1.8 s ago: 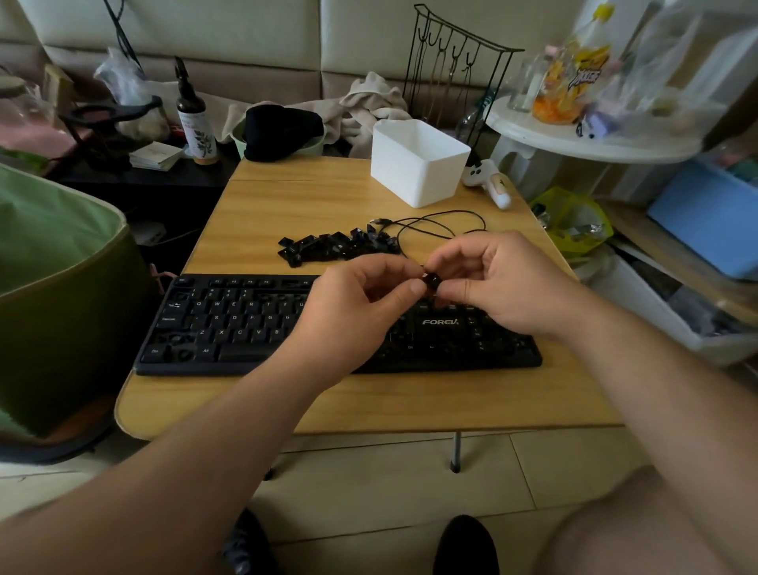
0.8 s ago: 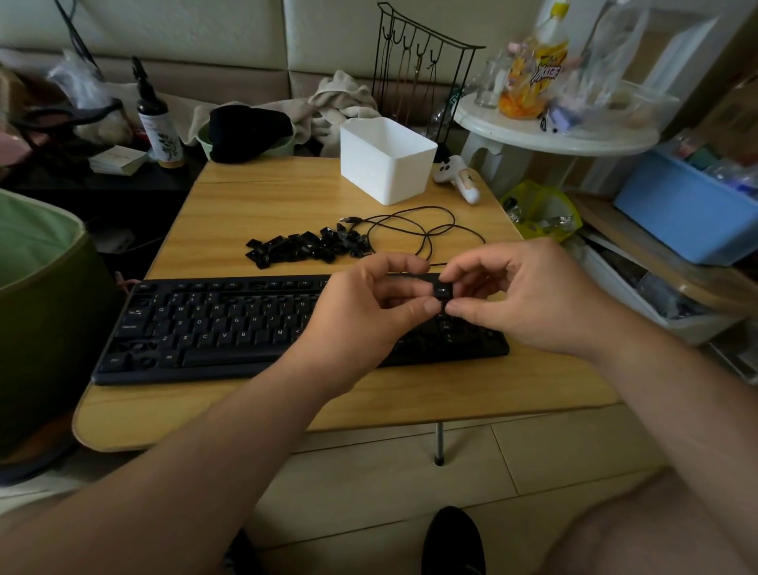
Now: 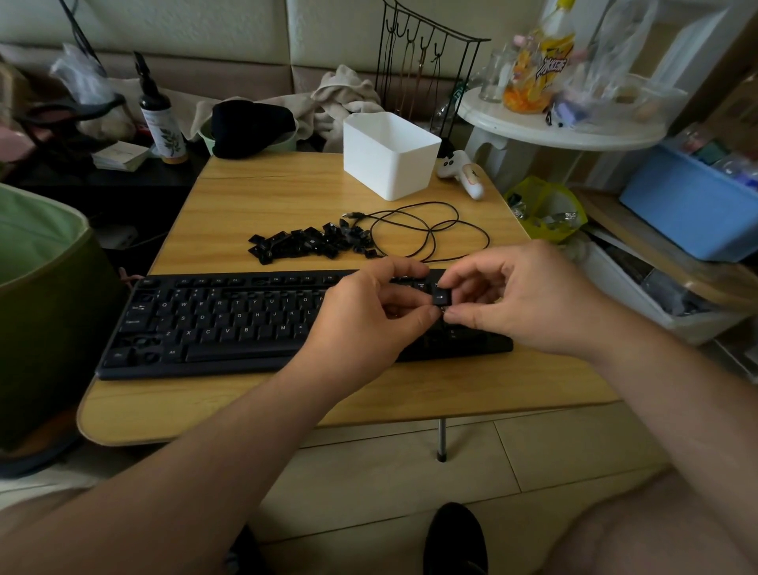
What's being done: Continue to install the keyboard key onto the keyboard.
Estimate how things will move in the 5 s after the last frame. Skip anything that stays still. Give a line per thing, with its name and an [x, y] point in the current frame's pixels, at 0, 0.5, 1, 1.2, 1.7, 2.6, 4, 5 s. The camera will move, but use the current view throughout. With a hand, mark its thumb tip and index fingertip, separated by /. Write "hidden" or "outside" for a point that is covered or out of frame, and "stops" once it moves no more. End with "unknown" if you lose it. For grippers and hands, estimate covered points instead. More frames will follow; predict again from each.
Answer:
small black keycap: [441, 298] [454, 315] [440, 333] [435, 334] [411, 318] [433, 334] stops
left hand: [438, 310]/[426, 271] [418, 319]/[437, 277] [400, 347]/[406, 328] [403, 352]/[409, 330] [399, 339]/[402, 319] [411, 355]/[421, 328] [414, 355]/[429, 331] [319, 338]/[321, 287]
right hand: [446, 318]/[439, 287] [452, 326]/[446, 313] [436, 342]/[432, 324] [430, 336]/[429, 325] [411, 316]/[409, 308] [434, 336]/[432, 326] [428, 339]/[418, 323] [433, 343]/[429, 328]

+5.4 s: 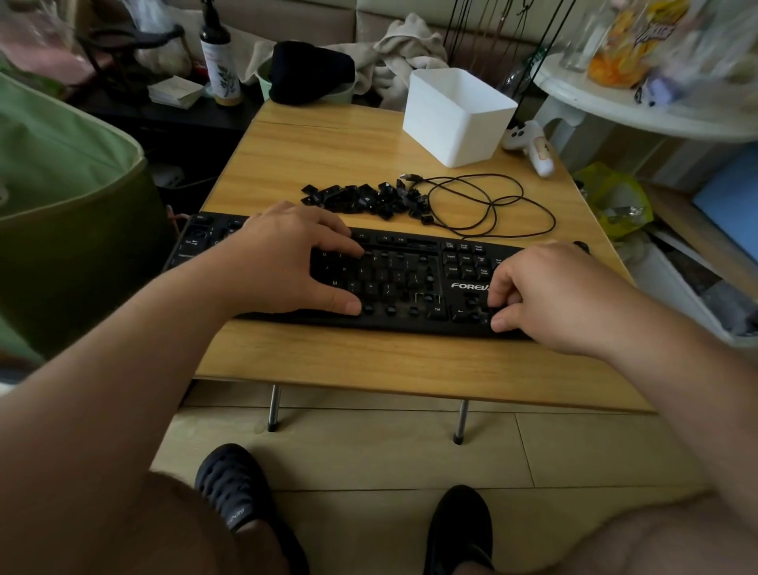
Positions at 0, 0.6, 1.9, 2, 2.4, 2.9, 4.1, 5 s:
small black keycap: [493, 314] [487, 317] [497, 314] [495, 313] [508, 320] hidden hidden hidden
small black keycap: hidden hidden hidden hidden hidden hidden [426, 218] [415, 186]
left hand: [363, 308]/[368, 249] [366, 309]/[367, 253] [476, 345]/[482, 311] [478, 336]/[480, 313] [483, 334]/[489, 319] [480, 337]/[485, 307] [415, 206]/[420, 199] [414, 193]/[410, 182]
right hand: [484, 323]/[491, 310] [483, 327]/[492, 312] [499, 310]/[501, 305] [487, 320]/[496, 311] [513, 333]/[508, 306] [492, 301]/[498, 301] [431, 221]/[422, 211] [423, 189]/[417, 177]

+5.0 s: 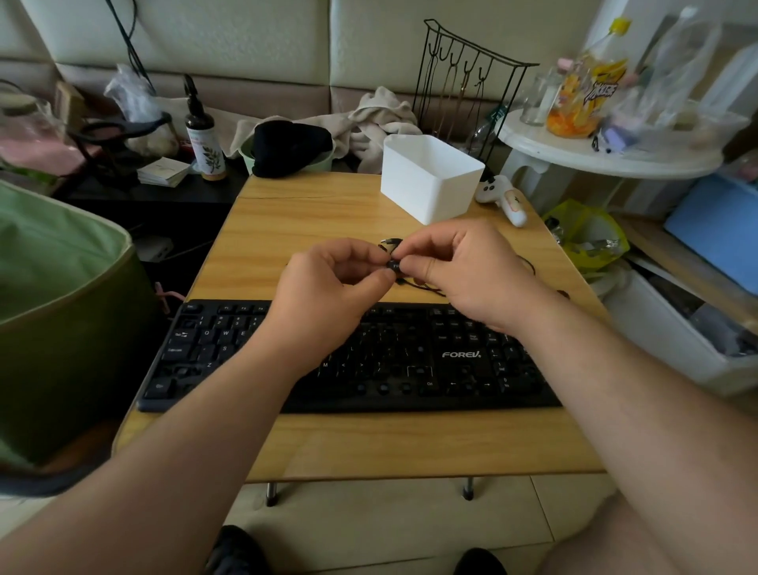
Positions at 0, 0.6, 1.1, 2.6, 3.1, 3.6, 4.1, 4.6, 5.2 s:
small black keycap: [393, 266] [413, 305] [414, 302] [416, 313] hidden hidden hidden hidden hidden
small black keycap: hidden hidden hidden hidden [390, 272] [401, 259] [390, 265] [409, 306] [401, 315]
left hand: [392, 273]/[388, 263] [369, 301]/[393, 287] [383, 312]/[408, 294] [401, 320]/[421, 308] [367, 290]/[381, 281] [396, 280]/[390, 251] [394, 269]/[388, 257] [380, 301]/[392, 296] [384, 312]/[407, 307]
right hand: [402, 265]/[394, 256] [413, 309]/[415, 305] [417, 303]/[419, 303] [419, 314]/[412, 314] [391, 278]/[391, 270] [402, 253]/[396, 251] [399, 274]/[395, 275] [412, 306]/[406, 304] [405, 311]/[410, 318]

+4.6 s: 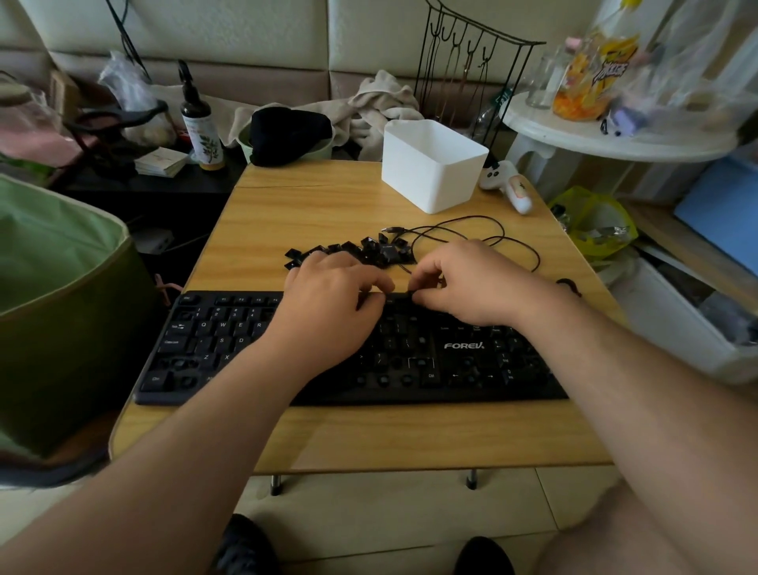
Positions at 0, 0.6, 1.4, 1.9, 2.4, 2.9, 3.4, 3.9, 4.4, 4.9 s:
wide black keycap: hidden hidden hidden hidden [405, 255] [401, 257] [401, 242] [440, 288] [430, 329] [423, 333]
left hand: [379, 291]/[392, 285] [384, 302]/[408, 296] [364, 265]/[379, 263] [357, 274]/[372, 269] [357, 268]/[373, 260] [362, 273]/[377, 266] [388, 250]/[378, 230] [361, 303]/[378, 282] [354, 319]/[364, 304] [376, 332]/[389, 319]
right hand: [413, 296]/[407, 293] [405, 300]/[411, 308] [392, 257]/[387, 232] [389, 262]/[370, 239] [404, 238]/[389, 244] [393, 268]/[383, 247] [410, 254]/[378, 238] [446, 305]/[424, 276] [419, 343]/[410, 305] [411, 345]/[409, 315]

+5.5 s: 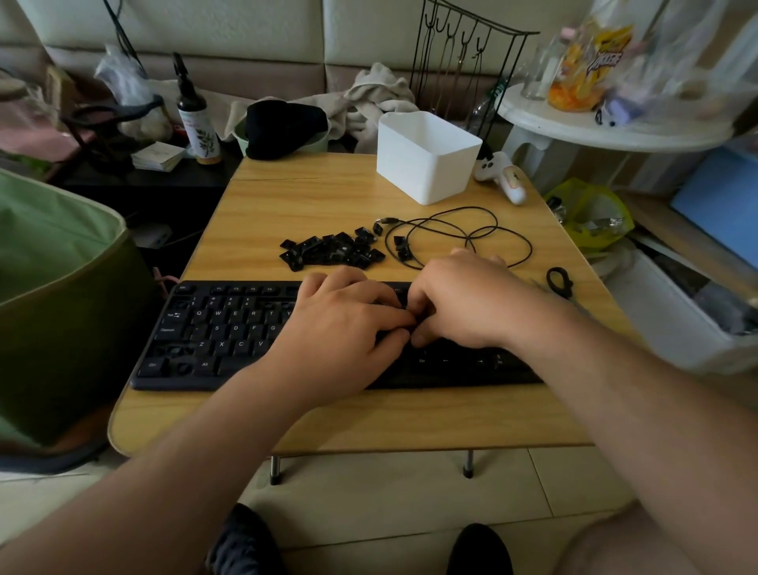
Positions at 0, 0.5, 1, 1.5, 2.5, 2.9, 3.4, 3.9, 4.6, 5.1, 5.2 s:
small black keycap: hidden [403, 255] [408, 230] [386, 237] [533, 302] [544, 346] [531, 343] [530, 341] [525, 341] hidden hidden
left hand: [405, 325]/[415, 324] [379, 276]/[391, 268] [370, 263]/[383, 243] [388, 251]/[381, 228] [485, 314]/[503, 297] [495, 363]/[501, 341] [511, 364]/[512, 344] [519, 358]/[518, 342] [521, 356]/[514, 349] [494, 369]/[479, 344] [491, 378]/[479, 348]
right hand: [406, 336]/[408, 323] [408, 257]/[398, 251] [415, 224]/[406, 226] [390, 233]/[373, 232] [533, 315]/[526, 296] [545, 355]/[535, 340] [533, 346]/[527, 343] [527, 342]/[525, 347] [528, 344]/[524, 348] [510, 338]/[528, 346] [507, 340]/[533, 346]

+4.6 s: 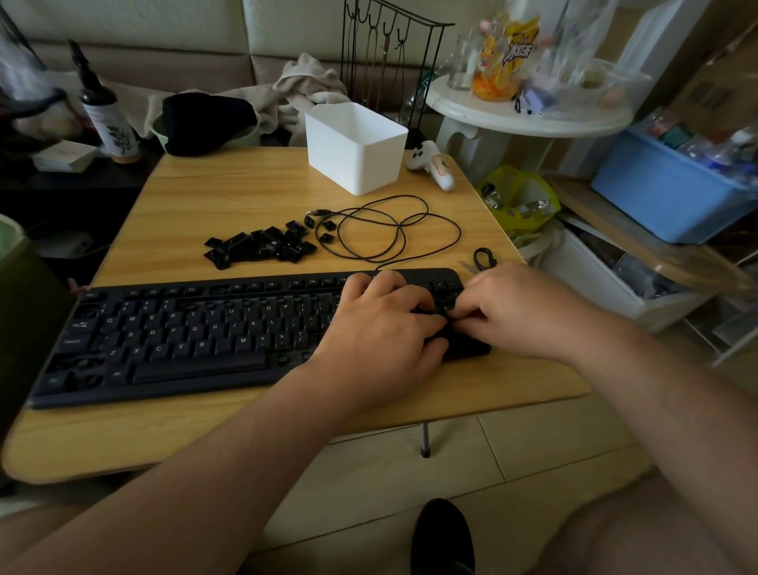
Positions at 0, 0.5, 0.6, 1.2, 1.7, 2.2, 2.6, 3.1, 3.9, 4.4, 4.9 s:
small black keycap: [450, 318] hidden hidden hidden [453, 297] [434, 291] [459, 295] [458, 318] [450, 321] stops
left hand: [443, 332]/[440, 327] [419, 347]/[408, 326] [418, 356]/[408, 329] [416, 358]/[408, 331] [427, 333]/[422, 306] [421, 292]/[426, 296] [421, 293]/[434, 281] [381, 352]/[371, 325] stops
right hand: [452, 321]/[450, 325] [436, 317]/[453, 323] [435, 319]/[457, 322] [430, 322]/[446, 310] [453, 299]/[450, 292] [446, 308]/[434, 285] [465, 308]/[452, 286] [462, 327]/[448, 310] [448, 322]/[438, 315] [448, 321]/[448, 326] [448, 321]/[441, 314]

